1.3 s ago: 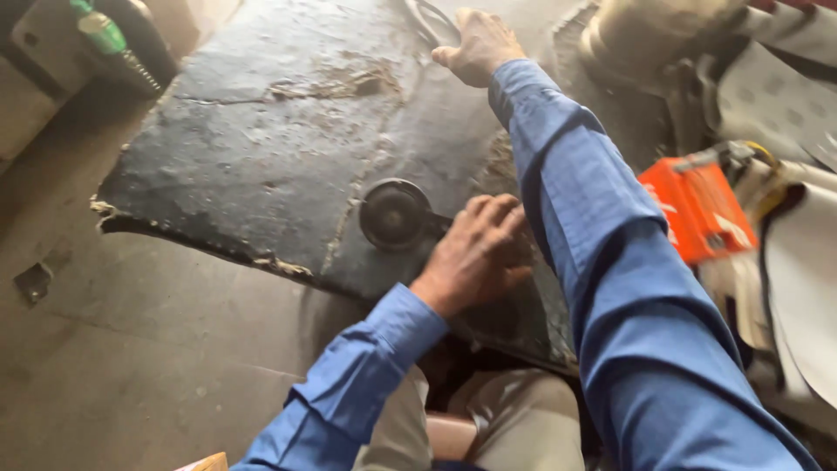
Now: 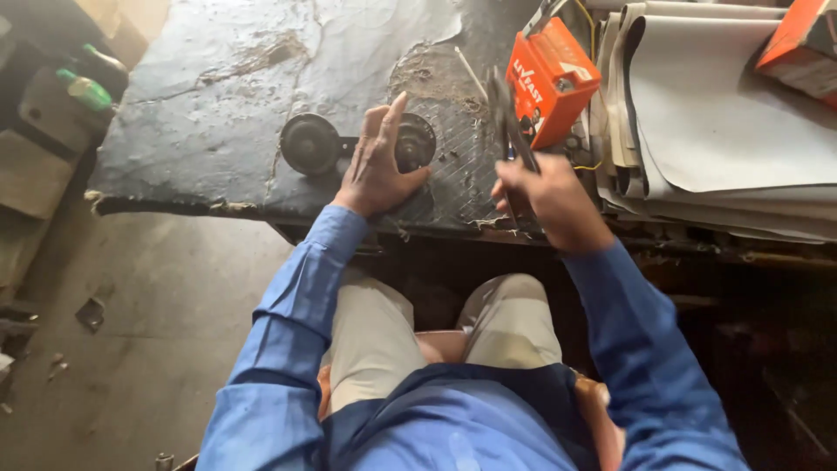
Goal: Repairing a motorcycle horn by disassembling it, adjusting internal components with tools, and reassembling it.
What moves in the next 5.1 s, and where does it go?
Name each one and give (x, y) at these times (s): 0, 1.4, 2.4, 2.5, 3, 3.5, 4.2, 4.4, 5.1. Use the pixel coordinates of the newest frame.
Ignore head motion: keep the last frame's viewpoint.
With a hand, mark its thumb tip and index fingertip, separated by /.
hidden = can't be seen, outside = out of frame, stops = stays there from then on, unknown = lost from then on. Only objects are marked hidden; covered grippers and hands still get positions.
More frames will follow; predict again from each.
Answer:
metal combination pliers: (511, 133) (486, 195) (454, 203) (451, 212) (430, 245) (429, 259) (444, 253) (454, 259) (441, 234)
round black horn body without bracket: (411, 141) (427, 155) (411, 145) (408, 154) (400, 195) (409, 207) (409, 197) (419, 190) (420, 186)
left hand: (429, 176)/(402, 93) (432, 183)/(428, 115) (434, 207)/(426, 193) (439, 216)/(452, 220) (441, 261)/(450, 260) (402, 221)/(431, 239) (412, 200)/(409, 179) (406, 185)/(412, 173) (402, 179)/(416, 171)
right hand: (506, 165)/(507, 179) (487, 214)/(493, 227) (440, 231)/(449, 235) (436, 240)/(446, 241) (413, 274)/(427, 251) (414, 287)/(422, 274) (464, 301)/(443, 275) (473, 298)/(453, 278) (461, 265)/(436, 256)

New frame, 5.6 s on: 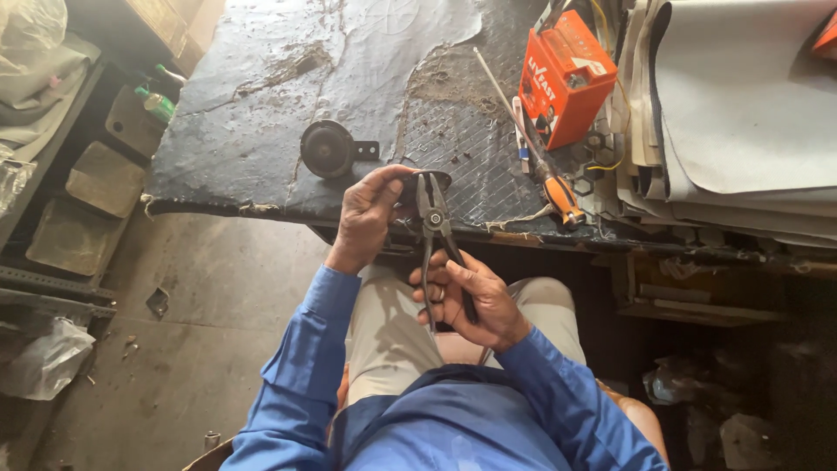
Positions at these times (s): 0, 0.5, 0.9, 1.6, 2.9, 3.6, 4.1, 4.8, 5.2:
metal combination pliers: (438, 234) (440, 244) (429, 256) (414, 262) (376, 327) (358, 198) (364, 189) (355, 203) (353, 213)
round black horn body without bracket: (421, 186) (424, 190) (417, 199) (405, 204) (384, 196) (423, 190) (416, 189) (405, 194) (391, 202)
left hand: (400, 182)/(414, 173) (409, 192)/(419, 177) (449, 270)/(439, 266) (434, 269)/(413, 274) (388, 338)/(392, 341) (354, 224)/(347, 174) (362, 207)/(356, 185) (345, 223)/(344, 203) (351, 227)/(344, 213)
right hand: (456, 261)/(433, 261) (441, 271)/(424, 279) (418, 298)/(416, 289) (412, 278)/(406, 279) (398, 215)/(396, 193) (436, 185)/(438, 177) (427, 196)/(431, 167) (418, 212)/(416, 181) (407, 216)/(396, 190)

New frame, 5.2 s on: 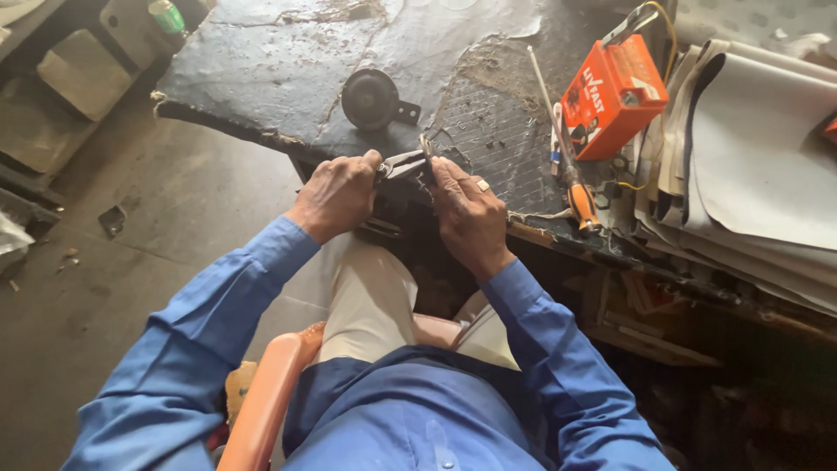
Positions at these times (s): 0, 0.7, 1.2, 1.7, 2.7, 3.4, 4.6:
metal combination pliers: (377, 173) (374, 190) (376, 198) (392, 210) (409, 165) (431, 148) (437, 157)
round black horn body without bracket: (425, 170) (407, 165) (408, 166) (415, 167) (473, 150) (514, 172) (370, 236)
long orange-handled screwdriver: (564, 147) (564, 147) (564, 147) (564, 147) (564, 147) (564, 147) (567, 168)
left hand: (371, 186)/(367, 171) (366, 194)/(362, 182) (352, 199)/(355, 188) (379, 222)/(374, 217) (397, 183)/(400, 162) (461, 153)/(461, 130) (346, 205)/(373, 207)
right hand: (435, 188)/(434, 160) (411, 201)/(412, 169) (420, 197)/(417, 169) (431, 187)/(429, 163) (506, 159)/(502, 153) (543, 190)/(540, 183) (571, 246)/(583, 226)

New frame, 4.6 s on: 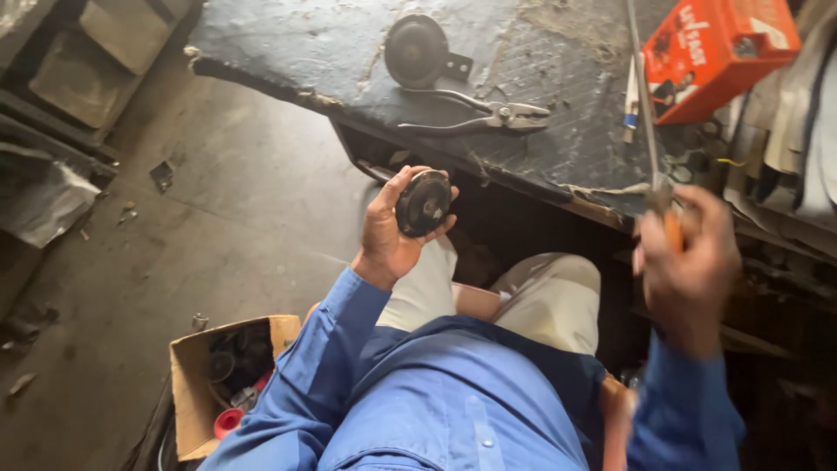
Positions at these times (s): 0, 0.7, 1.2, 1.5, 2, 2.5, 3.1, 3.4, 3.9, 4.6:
round black horn body without bracket: (424, 203) (416, 199) (407, 202) (407, 195) (414, 196) (487, 139) (505, 125) (505, 124) (510, 118) (504, 106)
long orange-handled screwdriver: (650, 128) (525, 289) (524, 292) (530, 300) (514, 312) (556, 283) (565, 284) (569, 282) (598, 267) (584, 259)
left hand: (400, 169)/(428, 172) (413, 185)/(415, 169) (417, 192)/(411, 176) (425, 196)/(423, 182) (427, 197)/(429, 180) (503, 150)/(505, 122) (514, 140)/(528, 117) (512, 130)/(525, 112) (515, 128)/(524, 110) (517, 118)/(527, 93)
right hand: (651, 217)/(667, 195) (591, 368)/(592, 330) (594, 373)/(592, 336) (609, 377)/(601, 343) (571, 364)/(544, 354) (602, 361)/(574, 339) (607, 345)/(577, 325) (606, 336)/(578, 322) (629, 334)/(648, 300) (610, 329)/(625, 290)

